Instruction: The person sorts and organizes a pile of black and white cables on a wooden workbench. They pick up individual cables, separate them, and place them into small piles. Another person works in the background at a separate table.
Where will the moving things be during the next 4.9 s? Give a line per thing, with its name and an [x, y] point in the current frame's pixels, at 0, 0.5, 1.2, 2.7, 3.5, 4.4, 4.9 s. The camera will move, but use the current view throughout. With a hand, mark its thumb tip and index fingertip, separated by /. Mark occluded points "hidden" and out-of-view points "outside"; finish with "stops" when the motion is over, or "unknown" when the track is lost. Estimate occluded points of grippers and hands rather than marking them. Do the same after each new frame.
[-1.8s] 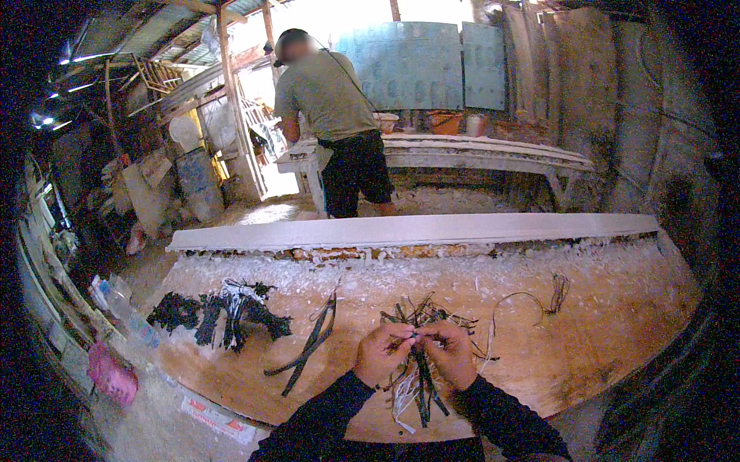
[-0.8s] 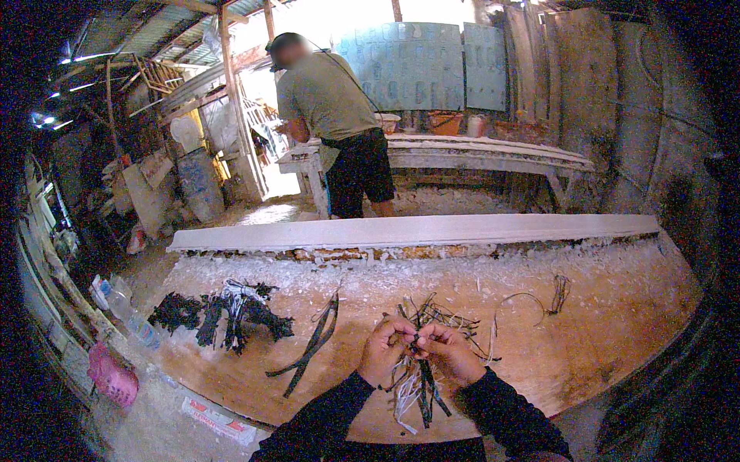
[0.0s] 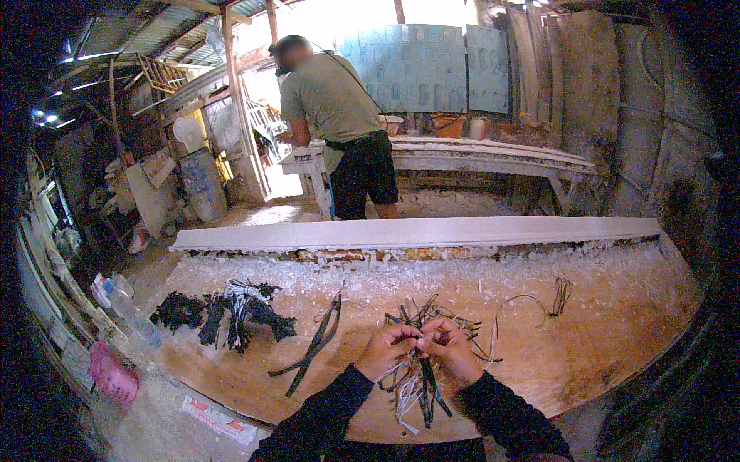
left hand: [417, 341]/[421, 337] [412, 343]/[412, 339] [408, 331]/[406, 330] [411, 334]/[409, 337] [422, 345]/[419, 334] [410, 331]/[414, 327] [412, 334]/[414, 331]
right hand: [421, 339]/[423, 335] [419, 343]/[418, 340] [421, 344]/[425, 336] [421, 342]/[420, 337] [429, 334]/[434, 331] [438, 326]/[442, 325] [414, 350]/[419, 331]

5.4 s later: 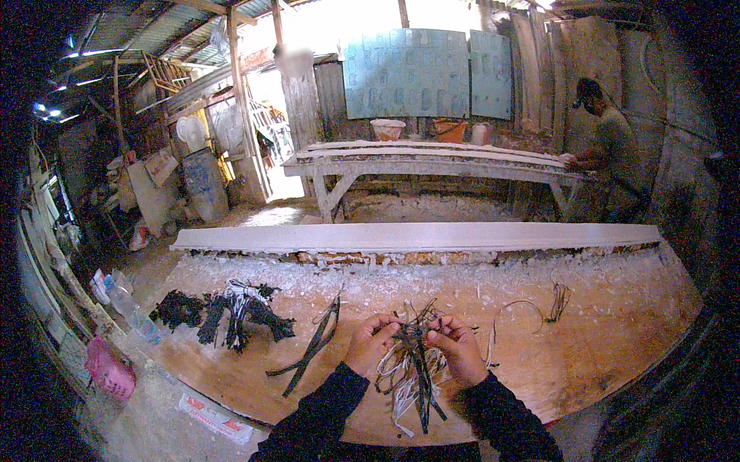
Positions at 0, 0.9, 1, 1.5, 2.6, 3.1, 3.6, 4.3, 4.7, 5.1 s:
black flat cable: [414, 331] [407, 337] [410, 335] [429, 339] [404, 340] [426, 343] [412, 329] [399, 340] [412, 338] [430, 344]
left hand: [397, 327]/[398, 324] [392, 328]/[392, 327] [395, 329]/[394, 329] [421, 369]/[416, 367] [393, 330]/[391, 326] [421, 375]/[415, 368] [394, 323]/[390, 321] [385, 323]/[386, 316] [401, 337]/[402, 330] [423, 366]/[418, 360]
right hand: [431, 334]/[432, 325] [424, 352]/[419, 344] [422, 353]/[423, 337] [439, 327]/[443, 312] [414, 362]/[417, 358] [438, 338]/[440, 330] [430, 336]/[431, 329] [406, 370]/[404, 362] [425, 340]/[428, 340] [443, 325]/[442, 318]

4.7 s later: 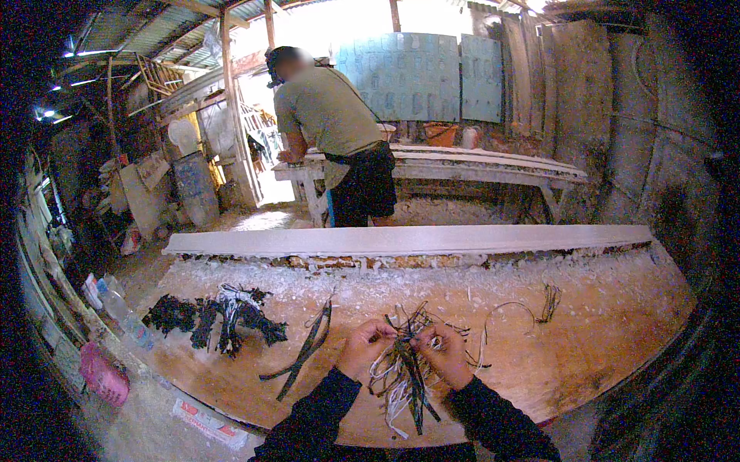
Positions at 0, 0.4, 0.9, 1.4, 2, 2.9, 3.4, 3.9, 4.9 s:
black flat cable: [405, 341] [422, 346] [395, 340] [386, 346] [414, 344] [387, 341] [406, 341] [425, 348] [390, 351]
left hand: [394, 340]/[394, 333] [416, 368]/[411, 362] [375, 324]/[374, 322] [376, 327]/[376, 323] [403, 352]/[400, 348] [378, 325]/[375, 322] [393, 340]/[395, 334] [425, 374]/[419, 368] [386, 334]/[386, 331]
right hand: [417, 342]/[420, 342] [436, 328]/[434, 320] [406, 355]/[408, 347] [395, 374]/[387, 367] [420, 341]/[424, 337] [401, 369]/[397, 362] [413, 350]/[422, 349] [432, 325]/[434, 324] [399, 373]/[397, 365]

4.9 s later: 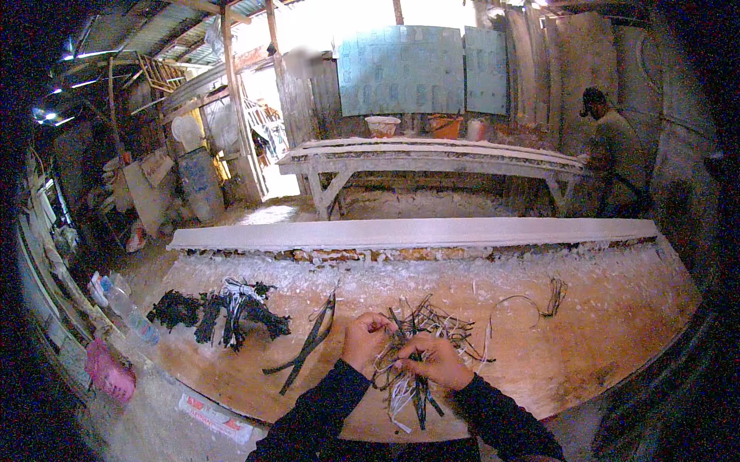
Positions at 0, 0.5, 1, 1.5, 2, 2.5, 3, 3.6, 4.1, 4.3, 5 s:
black flat cable: [393, 344] [430, 338] [404, 332] [396, 344] [433, 341] [423, 335] [389, 337] [414, 336] [431, 342] [429, 342] [400, 334]
left hand: [390, 327]/[390, 325] [424, 360]/[416, 355] [388, 320]/[383, 320] [391, 326]/[391, 324] [429, 366]/[422, 364] [414, 347]/[408, 346] [379, 317]/[376, 316] [407, 334]/[404, 331] [430, 364]/[429, 366] [424, 361]/[422, 365] [377, 313]/[377, 316]
right hand: [403, 367]/[400, 359] [441, 319]/[445, 318] [411, 346]/[417, 340] [402, 367]/[397, 360] [436, 324]/[442, 326] [438, 322]/[438, 317] [399, 367]/[394, 356] [420, 339]/[428, 338] [434, 324]/[431, 318] [433, 322]/[435, 321] [408, 348]/[415, 344]

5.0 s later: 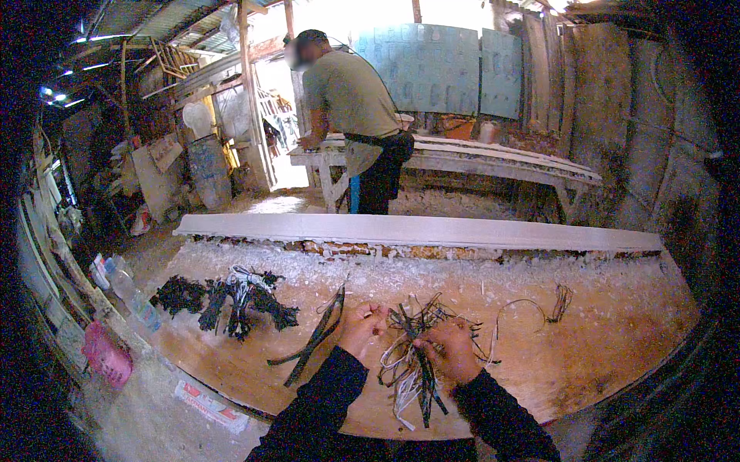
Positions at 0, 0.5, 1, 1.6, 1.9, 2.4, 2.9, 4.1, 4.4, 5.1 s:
black flat cable: [408, 330] [409, 329] [425, 323] [411, 319] [420, 304] [431, 294] [434, 301] [430, 300] [415, 308] [407, 307]
left hand: [386, 309]/[386, 312] [390, 315]/[390, 313] [402, 330]/[409, 322] [380, 307]/[380, 305] [373, 303]/[373, 298] [378, 307]/[377, 303] [417, 331]/[417, 332] [419, 331]/[421, 333] [420, 335]/[421, 337] [413, 326]/[413, 328]
right hand: [417, 345]/[423, 342] [422, 346]/[430, 349] [452, 315]/[458, 315] [432, 332]/[431, 337] [469, 306]/[463, 315] [490, 299]/[482, 287] [433, 330]/[434, 331] [430, 332]/[437, 327] [425, 338]/[434, 334] [424, 344]/[419, 336]

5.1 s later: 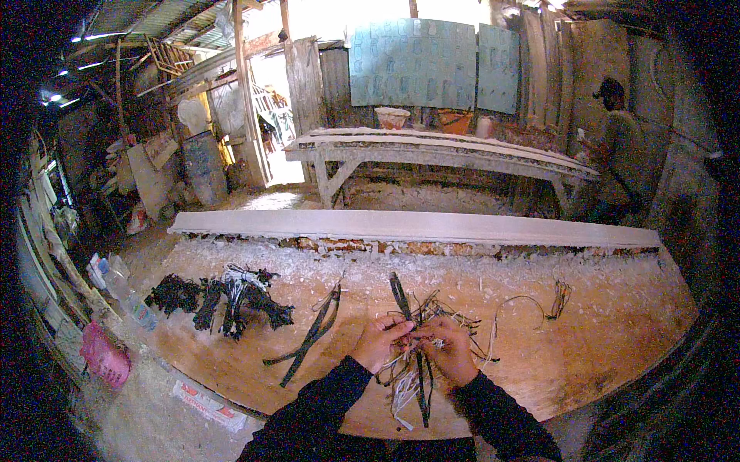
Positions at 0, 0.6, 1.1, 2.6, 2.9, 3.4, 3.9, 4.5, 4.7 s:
black flat cable: [404, 305] [392, 307] [392, 314] [431, 319] [434, 316] [421, 333] stops
left hand: [410, 324]/[411, 326] [411, 325]/[411, 326] [411, 329]/[413, 328] [413, 336]/[415, 332] [412, 332]/[409, 319] [418, 337]/[411, 321] [416, 336]/[410, 325] stops
right hand: [422, 342]/[416, 335] [428, 334]/[424, 325] [425, 335]/[425, 335] [428, 344]/[421, 337] [427, 338]/[425, 333] [430, 334]/[432, 332] [422, 339]/[426, 339] stops

